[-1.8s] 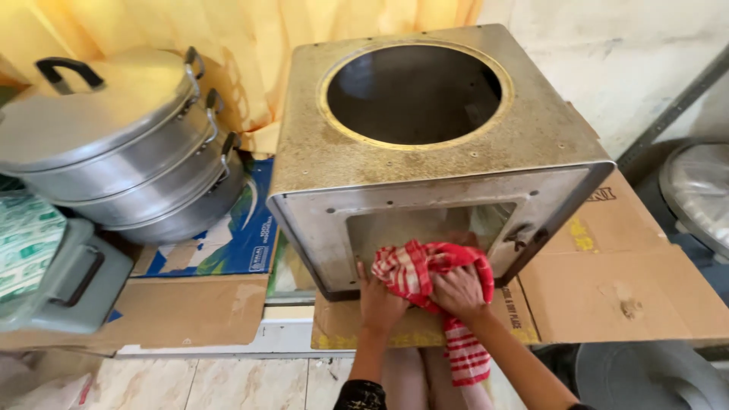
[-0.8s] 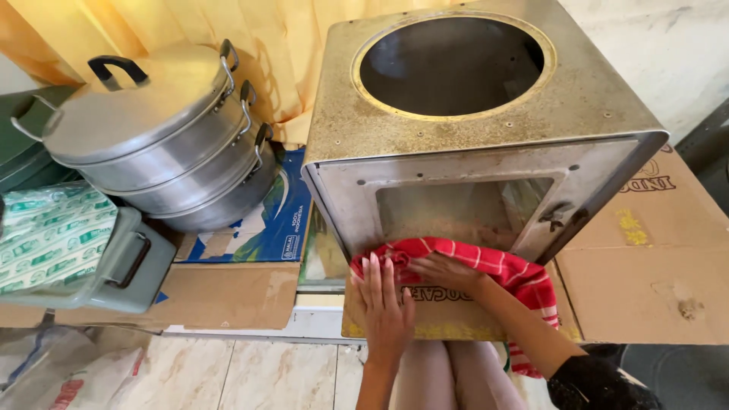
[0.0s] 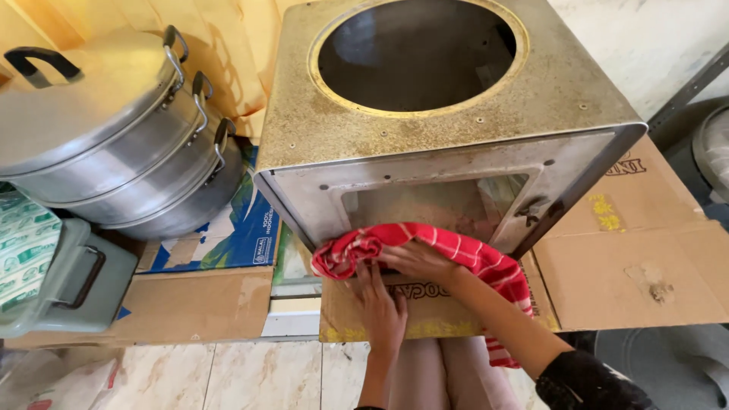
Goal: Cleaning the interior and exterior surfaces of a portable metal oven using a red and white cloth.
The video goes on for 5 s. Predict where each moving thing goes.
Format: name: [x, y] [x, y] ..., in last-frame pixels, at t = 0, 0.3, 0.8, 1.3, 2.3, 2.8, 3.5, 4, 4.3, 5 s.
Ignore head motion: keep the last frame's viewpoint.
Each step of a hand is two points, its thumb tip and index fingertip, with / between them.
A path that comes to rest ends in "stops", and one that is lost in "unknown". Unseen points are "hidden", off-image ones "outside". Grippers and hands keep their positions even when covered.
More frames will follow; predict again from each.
red and white checked cloth: [427, 245] [433, 264] [437, 199] [453, 256] [420, 233] [431, 259] [438, 271] [438, 277] stops
left hand: [401, 292]/[372, 263] [407, 294]/[379, 273] [409, 297]/[401, 263] [415, 300]/[401, 267] [408, 296]/[386, 262] [400, 294]/[376, 270] [404, 297]/[395, 266] [400, 301]/[388, 275] [403, 301]/[389, 275] [403, 297]/[392, 268]
right hand: [399, 267]/[378, 252] [414, 286]/[394, 268] [413, 222]/[419, 208] [426, 276]/[418, 264] [398, 253]/[394, 244] [405, 279]/[386, 266] [410, 298]/[403, 274] [411, 303]/[401, 283] [411, 306]/[400, 285] [407, 298]/[399, 276]

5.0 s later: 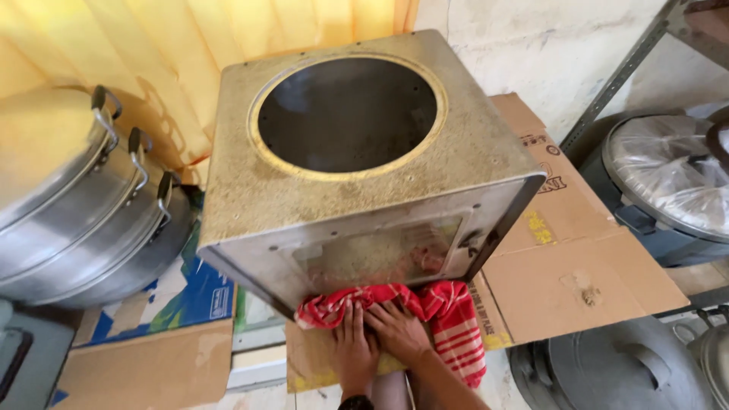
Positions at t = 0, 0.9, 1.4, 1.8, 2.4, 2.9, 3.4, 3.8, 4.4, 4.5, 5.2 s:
red and white checked cloth: [404, 306] [404, 310] [401, 308] [364, 280] [427, 206] [348, 234] [409, 231] [372, 229] [288, 232] [315, 227] [375, 260]
metal oven door with glass window: [376, 255] [376, 255] [376, 255] [366, 252] [393, 272] stops
left hand: [370, 331]/[356, 303] [371, 333]/[358, 305] [371, 334]/[356, 307] [361, 314]/[351, 299] [430, 181]/[414, 139] [308, 171]/[305, 139] [402, 165]/[386, 144] [338, 206]/[314, 154] [275, 194]/[256, 151] [313, 184]/[306, 145] [366, 165]/[358, 159]
right hand: [373, 333]/[363, 311] [376, 337]/[364, 314] [375, 338]/[365, 315] [381, 315]/[363, 291] [440, 174]/[432, 132] [318, 177]/[322, 146] [404, 175]/[395, 144] [336, 168]/[338, 157] [279, 171]/[268, 138] [322, 159]/[322, 144] [370, 150]/[376, 151]

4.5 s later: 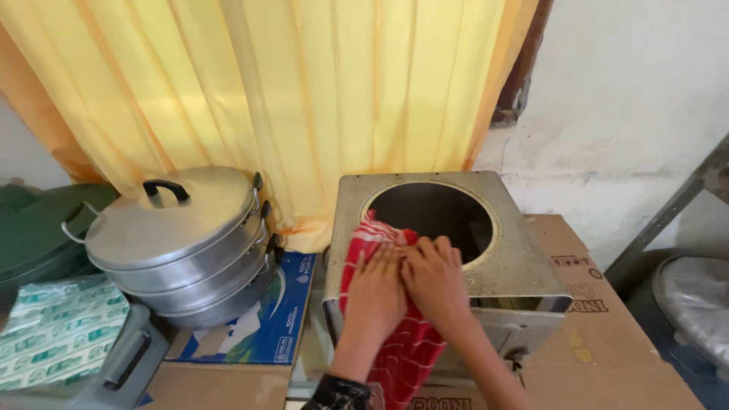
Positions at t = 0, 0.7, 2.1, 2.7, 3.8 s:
red and white checked cloth: [393, 307] [430, 341] [463, 327] [397, 318] [507, 326]
left hand: [396, 277]/[394, 250] [434, 271]/[428, 264] [474, 294]/[464, 266] [383, 287]/[377, 270] [543, 345]/[543, 310]
right hand: [406, 263]/[407, 252] [437, 261]/[441, 262] [484, 288]/[479, 273] [404, 305]/[391, 276] [564, 343]/[564, 329]

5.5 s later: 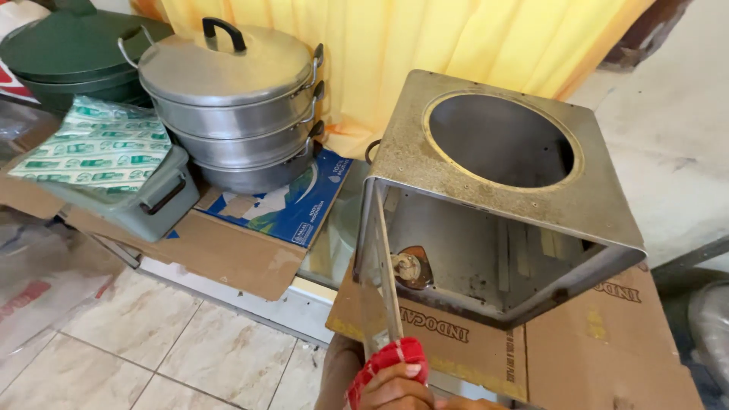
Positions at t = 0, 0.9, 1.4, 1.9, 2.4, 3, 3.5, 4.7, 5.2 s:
red and white checked cloth: [387, 367] hidden hidden [699, 357] [609, 246] [590, 236] [519, 263] [533, 272] [515, 269]
metal oven door with glass window: [379, 279] [402, 275] [419, 273] [474, 257] [480, 253] [486, 257] stops

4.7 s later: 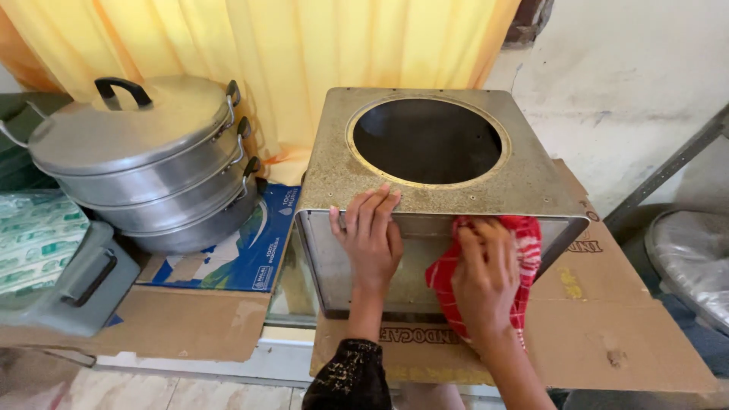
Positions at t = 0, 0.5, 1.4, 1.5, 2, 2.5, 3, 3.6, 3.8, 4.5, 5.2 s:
red and white checked cloth: [484, 273] [466, 275] [485, 273] [482, 266] [496, 296] [468, 265] [476, 297] [451, 272] [430, 280] [411, 271] [393, 287]
left hand: [388, 214]/[396, 195] [398, 215]/[403, 195] [402, 213]/[405, 203] [398, 215]/[409, 202] [396, 219]/[410, 204] [401, 219]/[410, 200] [391, 224]/[405, 202] [381, 238]/[389, 193] [372, 231]/[360, 195] [357, 232]/[327, 197] [332, 222]/[325, 197]
right hand: [473, 243]/[466, 230] [411, 244]/[411, 227] [426, 256]/[424, 232] [427, 254]/[426, 233] [512, 260]/[507, 238] [415, 254]/[412, 234] [489, 258]/[485, 237] [403, 255]/[399, 232] [419, 258]/[411, 237] [362, 248]/[362, 231] [392, 249]/[385, 233]

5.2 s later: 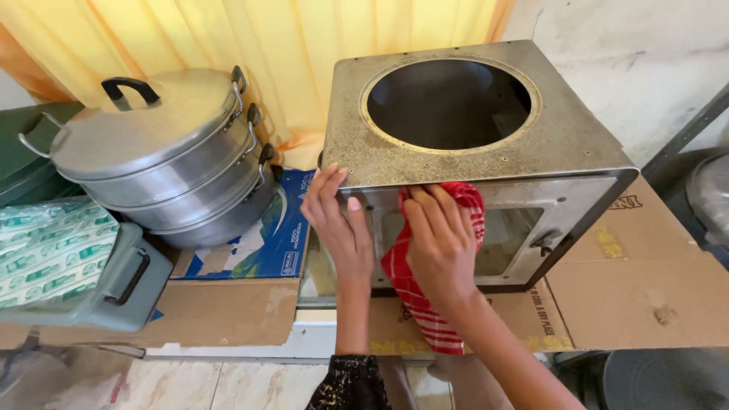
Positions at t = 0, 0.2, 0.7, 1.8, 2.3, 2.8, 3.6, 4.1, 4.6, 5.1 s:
red and white checked cloth: [424, 256] [422, 241] [419, 250] [410, 262] [417, 269] [406, 271] [409, 264] [430, 294] [434, 260] [450, 293]
left hand: [354, 195]/[344, 171] [343, 196]/[349, 171] [336, 202]/[354, 181] [324, 244]/[331, 224] [334, 243]/[331, 224] [329, 248]/[330, 227] [351, 272]/[341, 258] [350, 279]/[343, 263] [373, 278]/[343, 270] [392, 279]/[353, 265]
right hand: [420, 217]/[410, 201] [372, 219]/[364, 203] [362, 254]/[351, 240] [356, 263]/[343, 242] [370, 266]/[355, 237] [358, 274]/[347, 244] [364, 268]/[351, 245] [387, 308]/[368, 288] [402, 250]/[387, 233] [423, 293]/[403, 273]

